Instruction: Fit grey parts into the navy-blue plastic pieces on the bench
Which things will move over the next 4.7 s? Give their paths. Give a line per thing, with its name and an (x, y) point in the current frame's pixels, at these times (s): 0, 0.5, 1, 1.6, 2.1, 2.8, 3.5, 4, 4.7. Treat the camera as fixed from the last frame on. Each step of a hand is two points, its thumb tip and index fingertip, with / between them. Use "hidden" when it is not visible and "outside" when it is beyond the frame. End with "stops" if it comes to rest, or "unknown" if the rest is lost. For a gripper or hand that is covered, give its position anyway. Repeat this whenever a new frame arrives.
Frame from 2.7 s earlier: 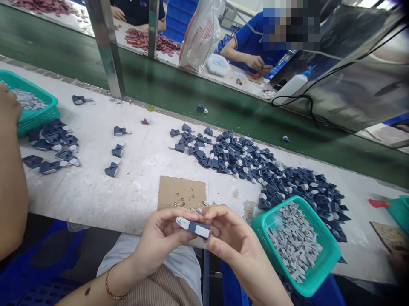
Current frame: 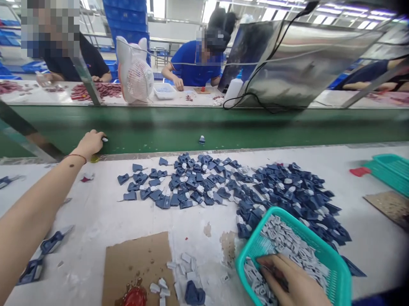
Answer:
navy-blue plastic piece with grey tip: (104, 139) (178, 134) (178, 138) (159, 220) (139, 240) outside outside outside outside
navy-blue plastic piece with grey tip: (202, 139) (202, 139) (190, 141) (169, 223) (161, 232) (164, 221) stops
small grey plastic part: hidden hidden (266, 281) (251, 279) (245, 270) outside outside outside outside
left hand: (112, 139)/(109, 138) (188, 136)/(180, 139) (188, 145)/(180, 147) (172, 227)/(168, 215) (154, 242)/(156, 230) outside outside outside outside

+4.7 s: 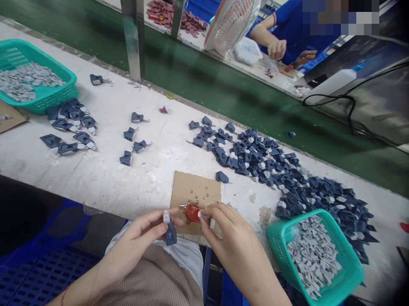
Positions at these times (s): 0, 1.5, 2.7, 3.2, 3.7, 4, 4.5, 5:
navy-blue plastic piece with grey tip: (170, 230) (196, 227) (213, 229) (209, 219) (152, 165) hidden hidden hidden
navy-blue plastic piece with grey tip: (291, 134) (291, 134) (291, 134) (291, 134) (291, 134) (291, 134) (291, 134) (234, 93)
small grey plastic part: (200, 214) (205, 232) (220, 232) (215, 223) hidden hidden hidden hidden
left hand: (170, 221)/(179, 209) (201, 231)/(202, 224) (222, 230)/(216, 211) (214, 218)/(208, 199) (155, 161)/(150, 154) (177, 154)/(169, 147) (180, 136)/(177, 130) (212, 99)/(212, 95)
right hand: (205, 217)/(202, 219) (211, 232)/(205, 236) (237, 254)/(248, 199) (228, 252)/(244, 202) unknown

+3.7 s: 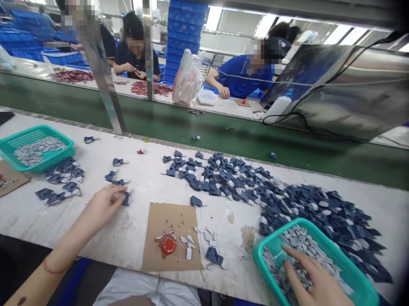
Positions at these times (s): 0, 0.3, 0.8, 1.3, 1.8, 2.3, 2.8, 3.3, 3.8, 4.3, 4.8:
navy-blue plastic piece with grey tip: (196, 138) (196, 138) (196, 138) (182, 133) (184, 141) (182, 175) (148, 203) (144, 208) (146, 209) (143, 219) (138, 236)
small grey plastic part: hidden hidden hidden hidden hidden hidden hidden hidden hidden (271, 247) (170, 243)
left hand: (126, 194)/(126, 189) (145, 186)/(142, 180) (149, 170)/(149, 165) (178, 137)/(179, 134) (176, 141)/(175, 141) (161, 174)/(163, 170) (132, 203)/(133, 199) (134, 209)/(135, 205) (134, 207)/(136, 205) (146, 221)/(146, 216) (147, 239)/(148, 235)

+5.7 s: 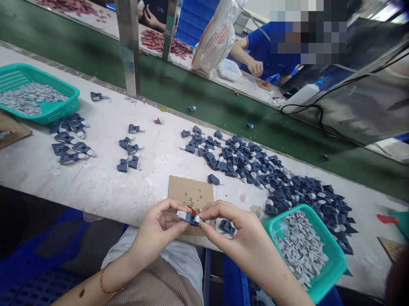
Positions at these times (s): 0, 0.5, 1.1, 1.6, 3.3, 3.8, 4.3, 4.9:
navy-blue plastic piece with grey tip: (189, 218) (190, 222) (195, 213) (204, 209) hidden hidden hidden hidden
navy-blue plastic piece with grey tip: (249, 126) (249, 126) (249, 126) (249, 126) (249, 126) (286, 80) (294, 132) (233, 156)
small grey plastic part: (198, 219) (196, 225) (201, 215) (210, 210) hidden hidden hidden hidden
left hand: (190, 221)/(187, 214) (194, 226)/(189, 219) (203, 211)/(196, 203) (211, 207)/(204, 201) (181, 87)/(176, 82) (203, 109)/(201, 105) (212, 136)/(209, 136) (230, 158)/(221, 160)
right hand: (203, 220)/(199, 221) (202, 224)/(197, 228) (200, 230)/(197, 202) (202, 221)/(204, 196) unknown

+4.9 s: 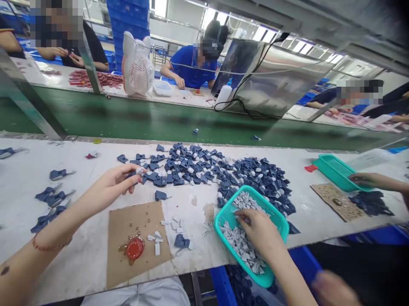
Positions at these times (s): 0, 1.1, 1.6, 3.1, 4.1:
navy-blue plastic piece with grey tip: (133, 174) (118, 274) (104, 267) (123, 250) (126, 247)
small grey plastic part: hidden (128, 276) (130, 246) (122, 255) (116, 259)
left hand: (142, 174)/(143, 176) (131, 269)/(126, 285) (95, 264)/(108, 261) (108, 247)/(117, 240) (112, 247)/(111, 249)
right hand: (238, 215)/(234, 215) (134, 285)/(128, 280) (136, 248)/(131, 250) (119, 255)/(126, 253) (110, 251)/(121, 248)

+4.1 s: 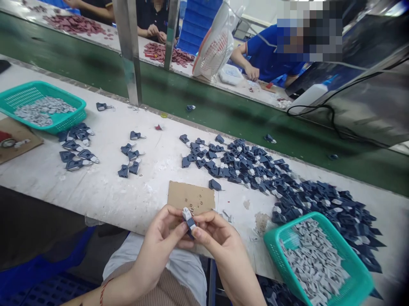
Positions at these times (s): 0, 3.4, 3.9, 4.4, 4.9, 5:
navy-blue plastic piece with grey tip: (270, 139) (257, 146) (294, 220) (251, 256) (292, 265) (282, 262)
small grey plastic part: hidden hidden hidden (299, 246) (297, 266) (287, 262)
left hand: (191, 218)/(184, 218) (222, 145)/(213, 144) (223, 205)/(212, 206) (238, 254)/(231, 250) (319, 273)/(288, 263) (308, 271)/(278, 258)
right hand: (194, 222)/(194, 222) (311, 286)/(289, 282) (288, 241)/(279, 242) (302, 242)/(296, 242) (307, 265)/(293, 261) (296, 260)/(285, 258)

